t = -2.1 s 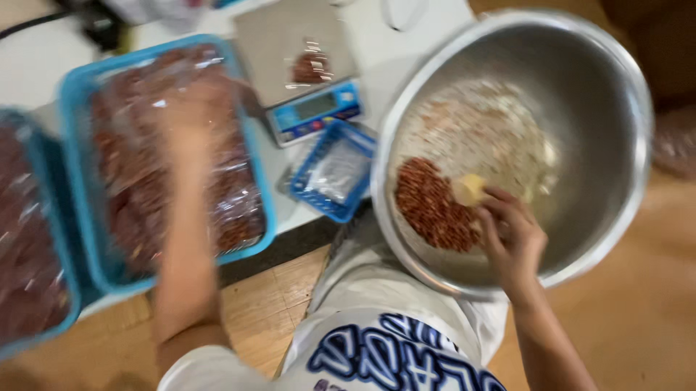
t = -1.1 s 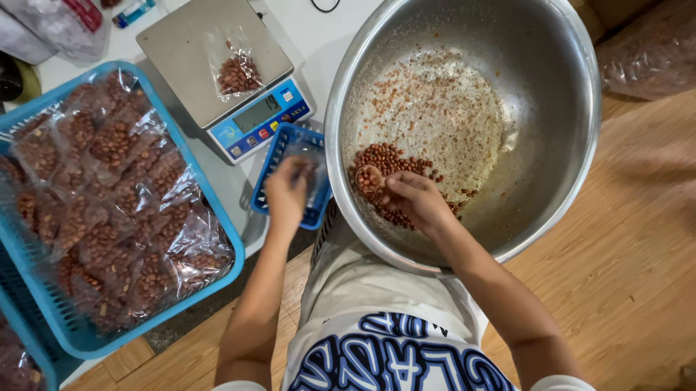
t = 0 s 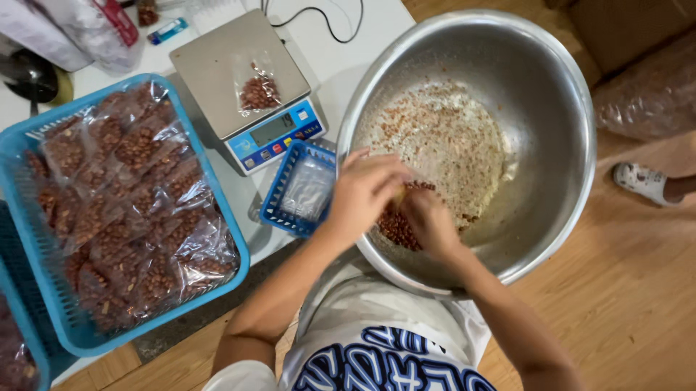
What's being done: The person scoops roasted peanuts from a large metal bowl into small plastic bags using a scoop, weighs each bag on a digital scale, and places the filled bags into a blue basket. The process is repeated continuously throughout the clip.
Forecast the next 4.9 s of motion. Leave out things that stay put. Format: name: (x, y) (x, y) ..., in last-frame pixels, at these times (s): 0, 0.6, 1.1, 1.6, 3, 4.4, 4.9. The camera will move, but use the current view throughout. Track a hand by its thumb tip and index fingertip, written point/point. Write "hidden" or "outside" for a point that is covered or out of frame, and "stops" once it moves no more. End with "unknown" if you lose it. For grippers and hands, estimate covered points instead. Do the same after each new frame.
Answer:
small yellow scoop: (400, 197) (416, 217) (435, 223) (422, 224) (442, 186) (433, 201) (450, 168)
small clear peanut bag: (258, 89) (199, 58) (60, 152) hidden hidden hidden hidden
small clear peanut bag: (394, 182) (254, 84) stops
small clear peanut bag: hidden hidden hidden (311, 169) (412, 171) (413, 179) (407, 211)
left hand: (403, 181)/(412, 175) (207, 51)/(182, 33) (78, 159)/(61, 157) (328, 199)/(328, 169) (411, 163)/(419, 157) (398, 190)/(409, 181) (403, 211)/(408, 185)
right hand: (403, 207)/(403, 203) (429, 233)/(426, 226) (448, 237)/(446, 232) (419, 236)/(421, 233) (442, 197)/(444, 198) (435, 216)/(439, 214) (471, 193)/(466, 190)

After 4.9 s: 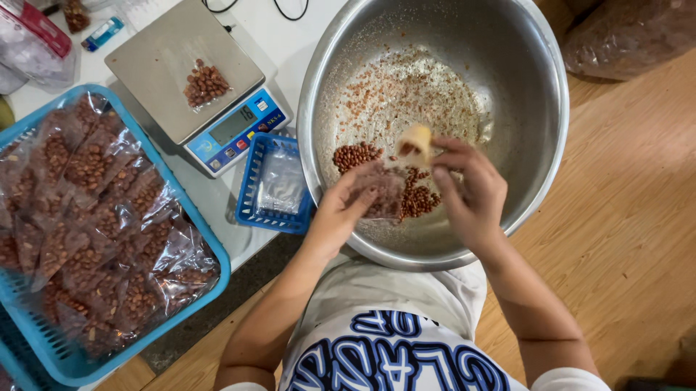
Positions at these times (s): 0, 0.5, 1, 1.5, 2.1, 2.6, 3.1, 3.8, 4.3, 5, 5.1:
small yellow scoop: (414, 143) (410, 151) (388, 160) (373, 182) (404, 167) (406, 179) (403, 191) (457, 185) (399, 203) (380, 144) (364, 161)
small clear peanut bag: (204, 83) (204, 83) (142, 54) (301, 192) (382, 210) (201, 80) (216, 86) stops
small clear peanut bag: (380, 193) (276, 115) (211, 90) (211, 90) (211, 90) (211, 90) outside hidden hidden hidden hidden
small clear peanut bag: hidden hidden hidden hidden hidden hidden hidden hidden (284, 165) (274, 175) (275, 178)
left hand: (375, 195)/(376, 167) (259, 102)/(273, 102) (137, 46)/(85, 24) (292, 174)/(302, 165) (383, 213)/(387, 186) (186, 68)/(183, 60) outside unknown
right hand: (439, 166)/(434, 164) (431, 166)/(426, 166) (406, 169)/(401, 164) (393, 191)/(388, 189) (428, 183)/(422, 184) (430, 189)/(428, 186) (426, 199)/(423, 196) (460, 194)/(460, 191) (397, 211)/(402, 208) (387, 154)/(389, 153) (372, 171)/(371, 172)

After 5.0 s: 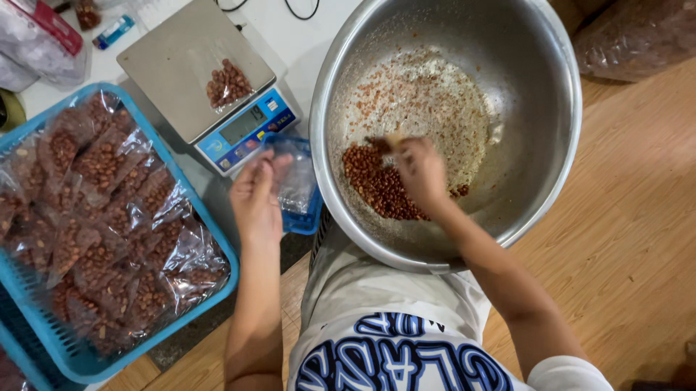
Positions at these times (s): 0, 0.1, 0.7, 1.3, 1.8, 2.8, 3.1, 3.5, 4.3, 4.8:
small yellow scoop: (389, 143) (373, 160) (418, 157) (432, 138) (394, 200) (459, 196) (402, 208) (392, 176) (368, 190) (432, 157)
small clear peanut bag: (227, 84) (227, 84) (227, 84) (227, 84) (208, 64) (85, 201) stops
small clear peanut bag: (285, 174) (286, 177) (380, 187) (405, 183) (220, 81) (227, 89) stops
small clear peanut bag: hidden hidden hidden hidden hidden hidden (292, 166) (291, 171) (296, 173) (396, 189)
left hand: (266, 164)/(266, 159) (279, 171)/(273, 166) (372, 194)/(368, 176) (393, 179)/(394, 166) (199, 68)/(196, 56) (299, 185)/(295, 176) (313, 191)/(320, 179) (305, 184)/(305, 174) (303, 176)/(301, 166) (398, 197)/(390, 172)
right hand: (397, 154)/(398, 152) (381, 171)/(380, 171) (448, 170)/(438, 166) (443, 158)/(444, 156) (411, 208)/(408, 202) (466, 204)/(475, 203) (403, 218)/(405, 213) (413, 184)/(409, 184) (395, 194)/(387, 197) (454, 183)/(450, 181)

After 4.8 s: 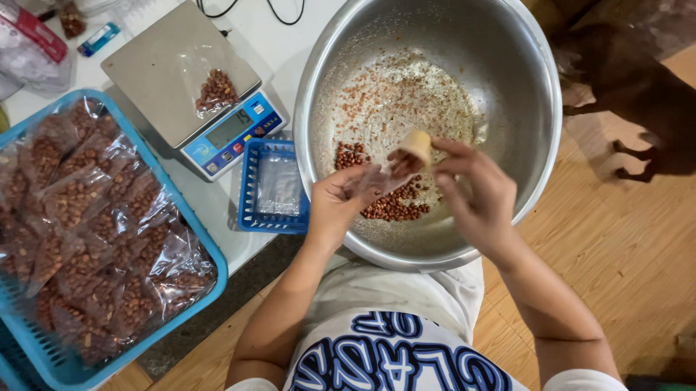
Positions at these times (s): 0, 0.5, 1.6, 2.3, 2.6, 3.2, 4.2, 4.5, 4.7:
small yellow scoop: (414, 149) (407, 179) (407, 157) (384, 194) (399, 180) (410, 172) (386, 198) (366, 136) (345, 145)
small clear peanut bag: (215, 89) (215, 89) (215, 89) (154, 71) (333, 190) (383, 216) (211, 85) stops
small clear peanut bag: (381, 181) (346, 156) (335, 167) (208, 89) (208, 89) (208, 89) outside (36, 211) (36, 211)
left hand: (383, 190)/(375, 165) (343, 170)/(347, 158) (331, 151)/(341, 154) (133, 77)/(119, 62) (325, 175)/(328, 164) (380, 212)/(385, 189) (7, 188)/outside (149, 166)/(103, 149) (296, 205)/(290, 171)
right hand: (436, 174)/(433, 172) (411, 193)/(414, 192) (416, 170)/(418, 168) (404, 204)/(398, 199) (419, 193)/(416, 191) (434, 186)/(429, 186) (405, 206)/(403, 202) (377, 148)/(382, 154) (360, 155)/(360, 154)

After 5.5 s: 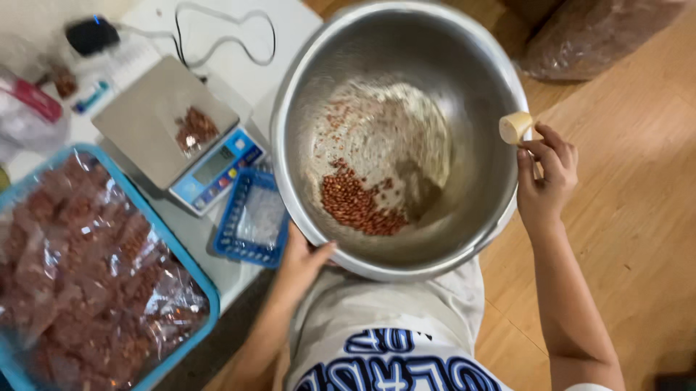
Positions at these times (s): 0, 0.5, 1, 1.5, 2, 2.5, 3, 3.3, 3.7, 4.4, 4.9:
small yellow scoop: (515, 127) (519, 127) (585, 160) (568, 144) (559, 147) (514, 149) (485, 164) (424, 202) (392, 215) (399, 181) (402, 187)
large metal bowl: (400, 141) (410, 173) (444, 104) (426, 111) (431, 82) (405, 122) (400, 141) stops
small clear peanut bag: hidden hidden hidden hidden hidden hidden hidden (264, 198) (266, 202) (375, 216) (366, 211)
left hand: (333, 241)/(303, 204) (281, 105)/(239, 70) (270, 193)/(249, 166) (263, 152)/(251, 129) (260, 154)/(248, 131) (290, 165)/(262, 148) (301, 189)/(281, 165) (283, 218)/(271, 205) (274, 212)/(275, 210) (369, 219)/(363, 198) (355, 203)/(356, 191)
right hand: (529, 145)/(524, 144) (540, 138)/(533, 136) (590, 177)/(578, 185) (575, 167)/(568, 171) (563, 168)/(560, 168) (524, 163)/(525, 161) (495, 177)/(497, 172) (433, 208)/(436, 205) (395, 227)/(397, 223) (423, 196)/(418, 192) (410, 200)/(411, 197)

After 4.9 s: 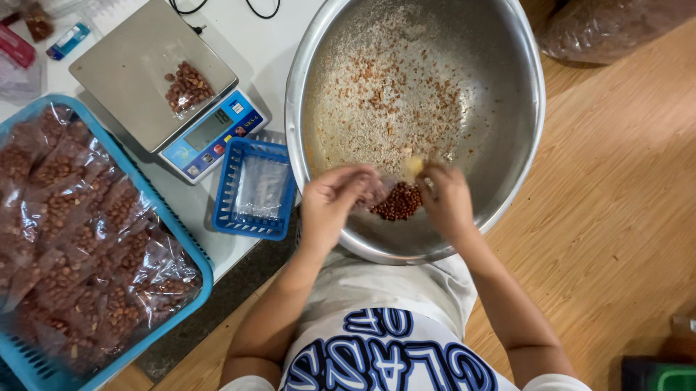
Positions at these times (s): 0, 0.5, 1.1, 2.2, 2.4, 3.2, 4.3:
small yellow scoop: (413, 166) (388, 195) (389, 171) (382, 192) (395, 166) (355, 204) (379, 211)
small clear peanut bag: (188, 88) (188, 88) (188, 88) (166, 117) (321, 215) (79, 282) hidden
small clear peanut bag: (376, 190) (353, 199) (372, 213) (180, 88) (180, 88) (180, 88) outside
left hand: (366, 181)/(368, 167) (332, 181)/(343, 159) (368, 202)/(375, 179) (153, 125)/(154, 108) (310, 205)/(320, 189) (124, 260)/(68, 262) outside
right hand: (420, 180)/(422, 177) (388, 194)/(384, 192) (404, 192)/(405, 189) (400, 206)/(396, 202) (410, 194)/(408, 191) (375, 219)/(373, 213) (397, 221)/(394, 216)

